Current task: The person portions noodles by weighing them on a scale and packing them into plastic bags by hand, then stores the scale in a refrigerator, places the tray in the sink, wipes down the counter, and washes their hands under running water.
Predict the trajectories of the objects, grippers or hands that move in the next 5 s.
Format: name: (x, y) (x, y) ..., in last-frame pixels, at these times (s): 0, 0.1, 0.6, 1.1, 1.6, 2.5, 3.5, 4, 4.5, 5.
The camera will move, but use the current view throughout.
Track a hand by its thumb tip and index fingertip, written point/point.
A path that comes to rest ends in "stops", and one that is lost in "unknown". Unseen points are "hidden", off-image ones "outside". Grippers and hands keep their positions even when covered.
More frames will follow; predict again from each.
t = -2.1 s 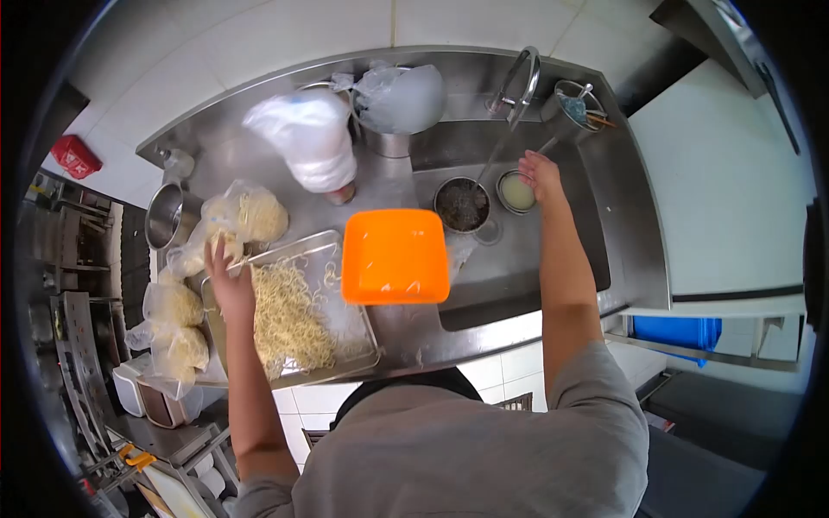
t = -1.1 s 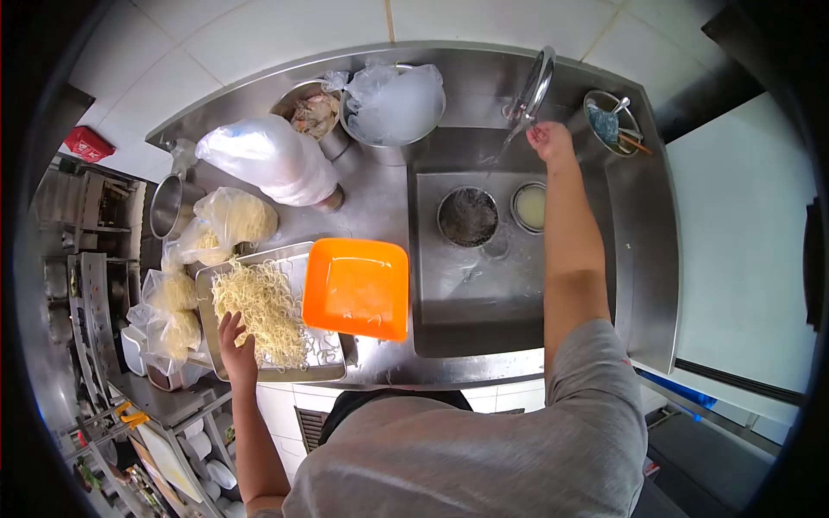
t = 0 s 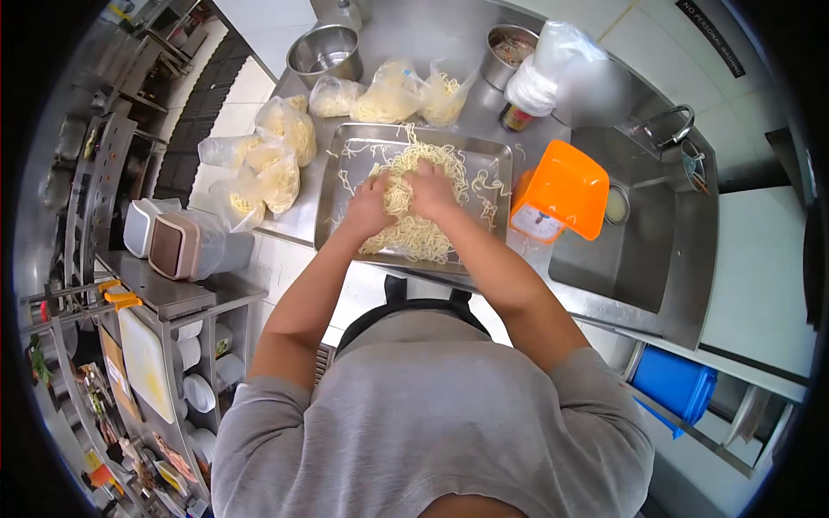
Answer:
bunch of yellow noodles: (404, 192) (393, 195) (396, 205) (395, 205) (431, 180) (524, 99) (606, 144) (564, 178) (570, 187) (570, 187)
left hand: (387, 212)/(389, 176) (372, 213)/(379, 180) (378, 209)/(383, 187) (355, 201)/(355, 177) (367, 208)/(368, 180) (431, 187)/(428, 156) (377, 236)/(381, 190) (377, 237)/(382, 189) (376, 230)/(381, 190) (392, 216)/(387, 174)
right hand: (415, 208)/(408, 176) (409, 201)/(406, 178) (403, 220)/(407, 191) (428, 204)/(426, 180) (445, 188)/(450, 150) (556, 58)/outside (623, 142)/(637, 108) (567, 203)/(576, 162) (431, 225)/(442, 193) (420, 197)/(407, 171)

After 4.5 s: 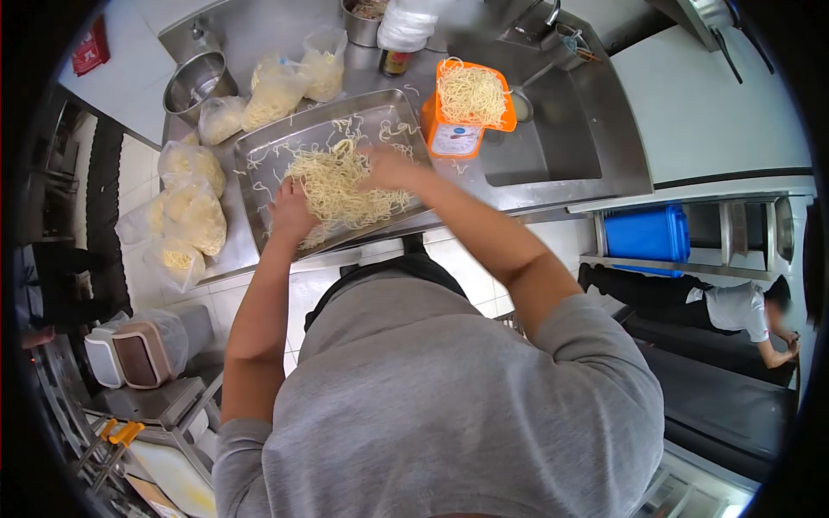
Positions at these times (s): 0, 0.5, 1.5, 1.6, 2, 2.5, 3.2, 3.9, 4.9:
left hand: (313, 219)/(300, 180) (323, 192)/(301, 156) (312, 208)/(306, 189) (312, 208)/(306, 189) (313, 207)/(306, 189) (316, 203)/(307, 180) (323, 181)/(316, 174) outside outside
right hand: (362, 183)/(358, 152) (342, 155)/(320, 138) (487, 78)/(479, 67) (488, 83)/(478, 70) (495, 59)/(487, 44) (449, 55)/(439, 45) (483, 142)/(483, 136) (491, 134)/(486, 116) (546, 159)/(544, 147)

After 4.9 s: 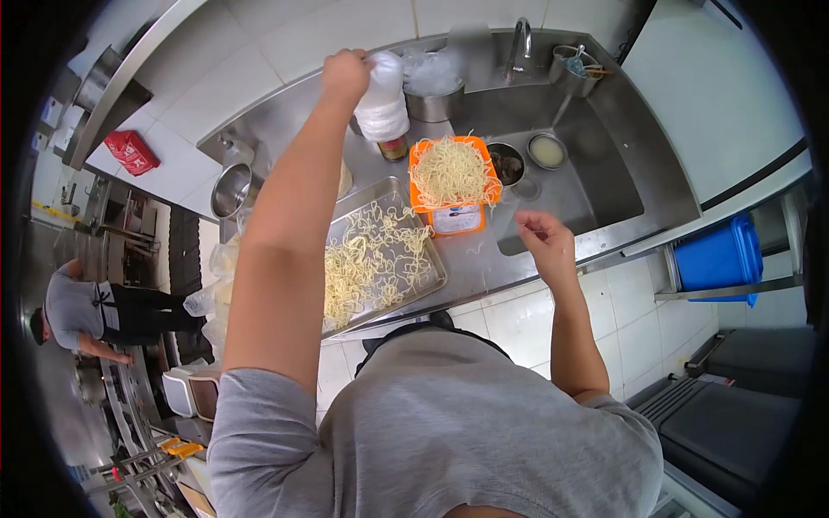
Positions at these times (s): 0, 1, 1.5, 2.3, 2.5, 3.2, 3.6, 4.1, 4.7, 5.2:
clear plastic portion bag: (380, 88) (333, 142) (379, 254) (363, 246) (343, 252) (368, 261) (409, 260) (388, 289) (371, 270) (386, 253)
bunch of yellow noodles: (452, 172) (452, 172) (452, 172) (452, 172) (439, 177) (452, 172) (398, 180) (375, 274) (361, 251) (381, 255)
left hand: (373, 60)/(362, 54) (241, 146)/(242, 144) (343, 250)/(324, 220) (314, 272)/(325, 256) (303, 278)/(309, 253) (334, 289)/(332, 265) (376, 286)/(379, 266) (370, 276)/(370, 268) (348, 264)/(339, 241) (353, 277)/(348, 244)
right hand: (522, 229)/(521, 216) (454, 156)/(454, 144) (359, 239)/(353, 228) (379, 221)/(373, 187) (406, 180)/(422, 134) (441, 169)/(437, 153) (378, 192)/(375, 170) (377, 282)/(369, 268) (361, 266)/(360, 260) (397, 193)/(407, 172)

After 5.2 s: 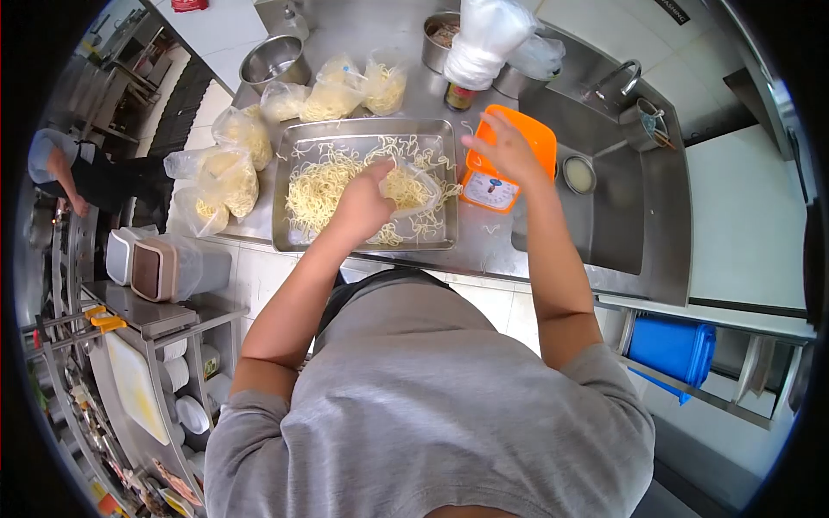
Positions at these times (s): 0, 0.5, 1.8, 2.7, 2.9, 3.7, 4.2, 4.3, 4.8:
clear plastic portion bag: (408, 190) (406, 192) (535, 126) (533, 138) (526, 135) stops
bunch of yellow noodles: (403, 190) (400, 190) (522, 137) (518, 143) stops
left hand: (379, 200)/(387, 165) (376, 203)/(401, 168) (544, 93)/(549, 72) (558, 97)/(549, 76) (507, 73)/(499, 56) (335, 215)/(325, 175) (337, 158)/(324, 129) (358, 160)/(346, 131) (372, 175)/(360, 143)
right hand: (464, 141)/(479, 126) (449, 170)/(454, 163) (604, 208)/(606, 194) (603, 226)/(604, 215) (581, 223)/(583, 209) (393, 204)/(388, 193) (499, 107)/(497, 85) (562, 73)/(562, 51) (573, 107)/(567, 88)

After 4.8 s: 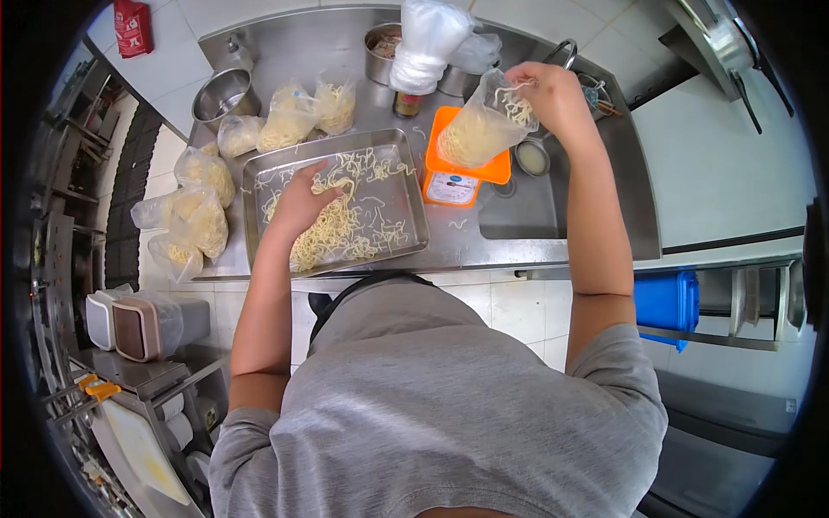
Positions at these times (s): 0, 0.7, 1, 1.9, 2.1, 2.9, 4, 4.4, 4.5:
clear plastic portion bag: (483, 124) (456, 108) (310, 168) (241, 258) (237, 257) (226, 254) (237, 250) stops
bunch of yellow noodles: (469, 139) (458, 124) (318, 186) hidden hidden (224, 251) (233, 245) stops
bunch of yellow noodles: (324, 227) (324, 227) (324, 227) (300, 235) (308, 230) (501, 54) (464, 144) stops
left hand: (340, 191)/(323, 163) (308, 217)/(297, 190) (214, 216)/(198, 197) (227, 246)/(225, 229) (223, 245)/(223, 227) (214, 217)/(214, 202) (311, 255)/(297, 233) (322, 238)/(313, 216) (307, 250)/(298, 228)
right hand: (520, 94)/(512, 77) (466, 83)/(469, 78) (283, 106)/(287, 106) (284, 240)/(289, 209) (299, 228)/(298, 205) (494, 49)/(510, 24) (456, 122)/(442, 99) (360, 237)/(353, 230) (353, 207)/(351, 197)

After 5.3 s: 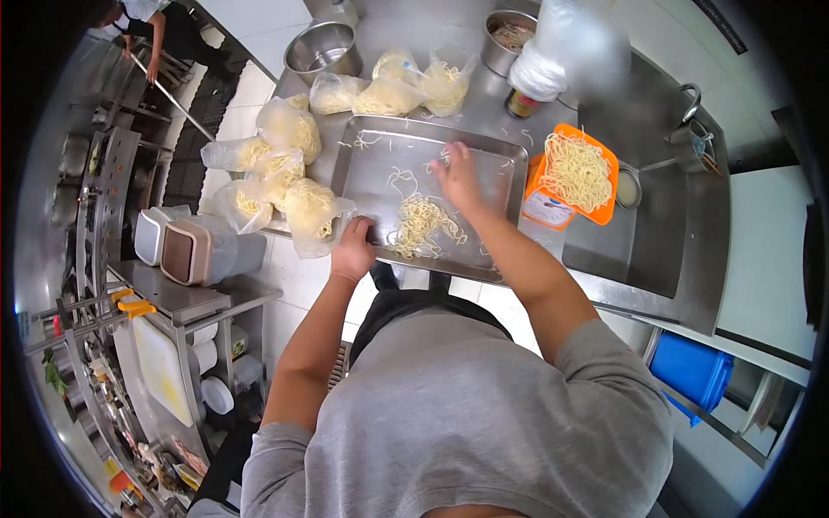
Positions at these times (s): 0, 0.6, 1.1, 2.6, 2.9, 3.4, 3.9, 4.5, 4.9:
right hand: (425, 172)/(437, 152) (370, 198)/(366, 191) (386, 228)/(379, 210) (583, 134)/(586, 144) (595, 144)/(591, 141) (593, 195)/(586, 186) (540, 241)/(537, 238) (479, 245)/(482, 245) (454, 247)/(457, 239)

